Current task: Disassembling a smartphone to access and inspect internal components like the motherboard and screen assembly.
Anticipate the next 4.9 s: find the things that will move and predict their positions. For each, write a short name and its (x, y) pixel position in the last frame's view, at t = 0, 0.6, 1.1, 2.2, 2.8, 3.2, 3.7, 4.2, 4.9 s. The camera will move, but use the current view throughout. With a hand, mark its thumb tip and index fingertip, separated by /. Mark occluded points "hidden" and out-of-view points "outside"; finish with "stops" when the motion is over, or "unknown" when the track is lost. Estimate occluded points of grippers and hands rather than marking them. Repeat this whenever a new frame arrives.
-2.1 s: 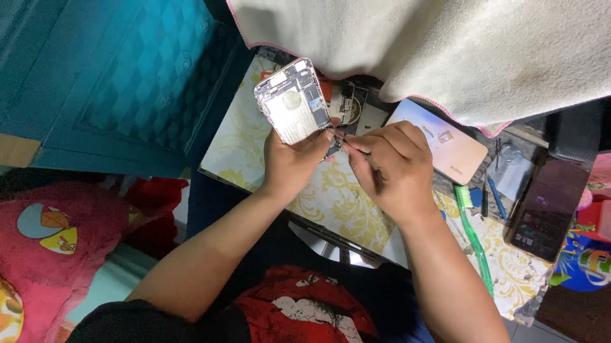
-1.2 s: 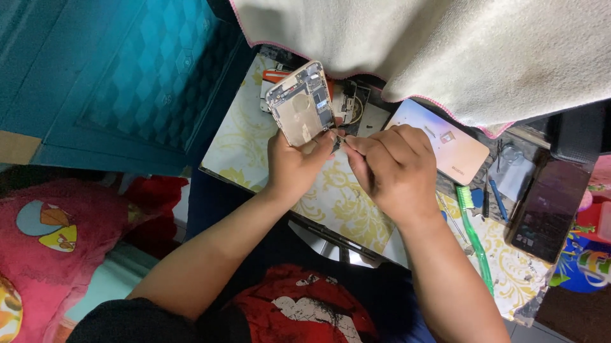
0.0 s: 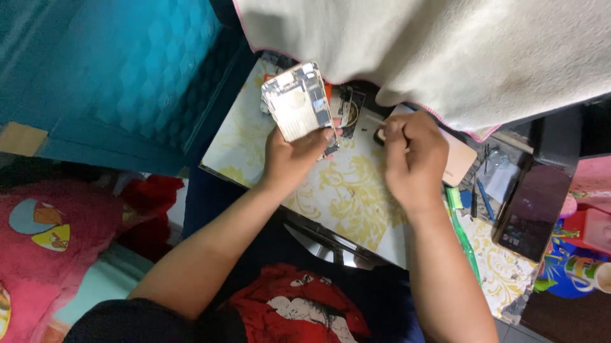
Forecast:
opened smartphone chassis: (301, 108) (297, 111) (295, 115) (301, 114) (299, 113) (301, 112) (298, 112) (306, 116) (310, 118)
small black precision screwdriver: hidden (386, 129) (353, 151) (353, 151) (414, 149) (453, 147) hidden hidden (378, 152)
left hand: (338, 134)/(323, 112) (331, 136)/(313, 111) (334, 134)/(320, 143) (331, 127)/(318, 123) (302, 123)/(299, 113) (314, 119)/(309, 102) (298, 122)/(295, 114) (308, 127)/(295, 110) (321, 145)/(310, 110)
right hand: (394, 118)/(387, 135) (380, 127)/(369, 136) (328, 157)/(340, 156) (327, 156)/(345, 163) (475, 112)/(454, 122) (442, 142)/(432, 134) (416, 141)/(420, 139) (361, 157)/(358, 150) (347, 145)/(351, 134)

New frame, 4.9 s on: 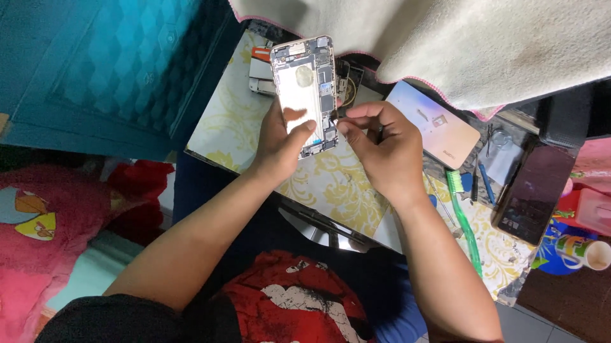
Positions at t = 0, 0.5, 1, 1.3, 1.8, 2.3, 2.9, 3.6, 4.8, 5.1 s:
opened smartphone chassis: (305, 96) (307, 94) (307, 95) (316, 97) (319, 99) (303, 93) (317, 96) (305, 91) stops
small black precision screwdriver: (380, 133) (377, 127) (382, 128) (377, 132) (382, 133) (394, 128) (386, 124) (468, 121) (382, 132) (379, 132)
left hand: (318, 125)/(306, 87) (325, 125)/(314, 79) (318, 122)/(309, 83) (321, 128)/(319, 89) (329, 130)/(332, 92) (311, 124)/(297, 82) (340, 126)/(327, 97) (322, 116)/(303, 75) (302, 122)/(297, 76) (303, 120)/(300, 76)
right hand: (346, 125)/(351, 114) (339, 124)/(353, 122) (354, 123)/(355, 116) (354, 120)/(350, 109) (349, 122)/(362, 115) (356, 117)/(367, 112) (356, 116)/(368, 111) (446, 121)/(437, 113) (362, 122)/(358, 115) (360, 121)/(357, 115)

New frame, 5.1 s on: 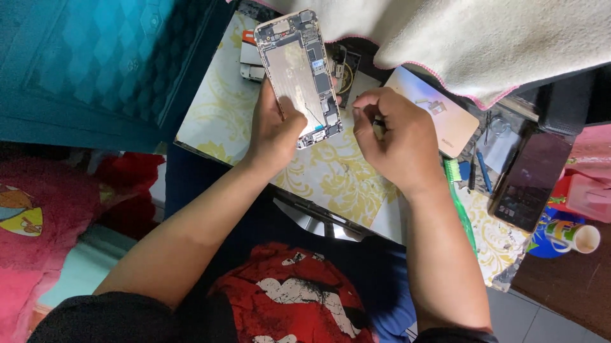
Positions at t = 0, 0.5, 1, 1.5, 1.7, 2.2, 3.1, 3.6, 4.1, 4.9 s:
small black precision screwdriver: (379, 122) (480, 105) (435, 112) (385, 119) (375, 123) (371, 125) (360, 133) hidden hidden hidden
left hand: (299, 110)/(295, 63) (297, 112)/(281, 71) (296, 119)/(282, 80) (300, 125)/(286, 79) (309, 117)/(288, 62) (321, 111)/(299, 64) (322, 111)/(292, 65) (325, 113)/(297, 67) (314, 110)/(287, 65) (318, 112)/(286, 70)
right hand: (359, 110)/(356, 104) (467, 101)/(465, 92) (431, 102)/(430, 97) (356, 108)/(356, 104) (342, 114)/(347, 104) (339, 108)/(350, 110) (336, 110)/(338, 118) (340, 108)/(345, 112) (342, 108)/(351, 103) (333, 113)/(345, 109)

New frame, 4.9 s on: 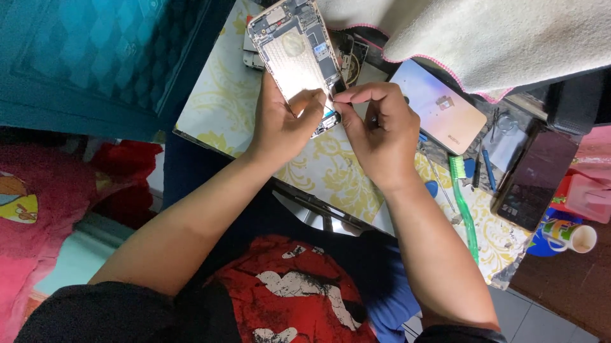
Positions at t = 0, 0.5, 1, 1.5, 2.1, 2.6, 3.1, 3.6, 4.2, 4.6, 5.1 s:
opened smartphone chassis: (296, 67) (296, 66) (296, 66) (301, 66) (300, 68) (299, 68) (300, 68) (293, 65) (290, 66) (294, 65) (317, 66)
small black precision screwdriver: hidden hidden hidden hidden (369, 120) (370, 122) (363, 125) (388, 109) (342, 105) (342, 121) (368, 116)
left hand: (324, 102)/(291, 58) (325, 97)/(294, 49) (326, 97)/(294, 48) (329, 102)/(296, 47) (328, 100)/(299, 52) (327, 101)/(294, 50) (326, 100)/(293, 50) (318, 89)/(285, 49) (319, 92)/(286, 52) (314, 92)/(291, 85) (333, 108)/(324, 62)
right hand: (340, 103)/(353, 100) (342, 100)/(356, 100) (343, 103)/(350, 99) (342, 101)/(353, 102) (338, 105)/(344, 103) (343, 105)/(349, 106) (339, 110)/(346, 119) (363, 95)/(365, 95) (332, 105)/(336, 98) (326, 108)/(326, 98) (339, 99)/(342, 101)

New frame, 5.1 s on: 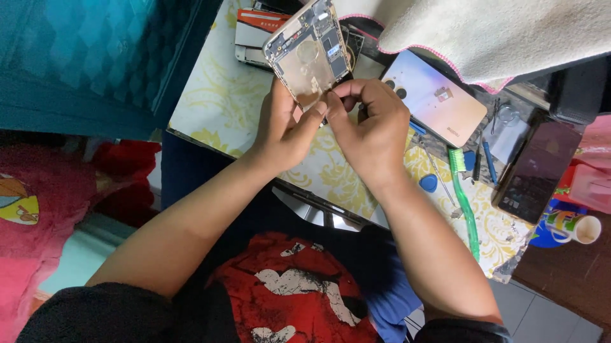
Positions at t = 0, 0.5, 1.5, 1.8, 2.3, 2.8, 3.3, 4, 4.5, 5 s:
opened smartphone chassis: (309, 59) (288, 56) (306, 75) (352, 142) (374, 136) (368, 126) (366, 130) (319, 108) (318, 109) (310, 109)
small black precision screwdriver: (363, 111) hidden hidden hidden hidden hidden hidden hidden (395, 122) (395, 122)
left hand: (327, 102)/(316, 55) (297, 95)/(281, 62) (298, 91)/(297, 44) (324, 135)/(344, 92) (330, 171)/(334, 156) (329, 152)/(325, 144) (325, 143)/(329, 136) (313, 122)/(299, 91) (339, 126)/(313, 84) (334, 134)/(311, 78)
right hand: (333, 93)/(336, 95) (440, 88)/(436, 86) (365, 147)/(365, 133) (358, 144)/(346, 155) (387, 155)/(369, 162) (375, 156)/(349, 154) (374, 158)/(350, 147) (360, 155)/(366, 147) (346, 136)/(350, 138) (344, 136)/(349, 139)

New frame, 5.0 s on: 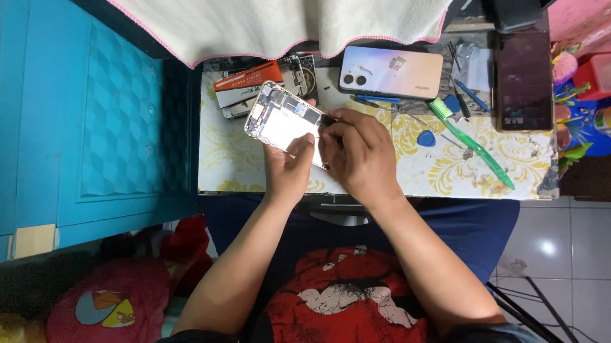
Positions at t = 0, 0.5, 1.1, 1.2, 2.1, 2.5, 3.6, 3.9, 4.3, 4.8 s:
left hand: (319, 134)/(282, 102) (323, 136)/(284, 98) (316, 134)/(285, 101) (318, 136)/(287, 102) (335, 123)/(328, 122) (330, 126)/(330, 129) (318, 135)/(313, 139) (319, 135)/(314, 138) (318, 134)/(311, 140) (319, 129)/(308, 132)
right hand: (324, 131)/(328, 131) (324, 130)/(327, 129) (324, 136)/(330, 136) (325, 135)/(330, 136) (333, 134)/(338, 137) (333, 135)/(337, 138) (328, 141)/(333, 145) (327, 141)/(332, 146) (325, 141)/(330, 147) (327, 139)/(333, 140)

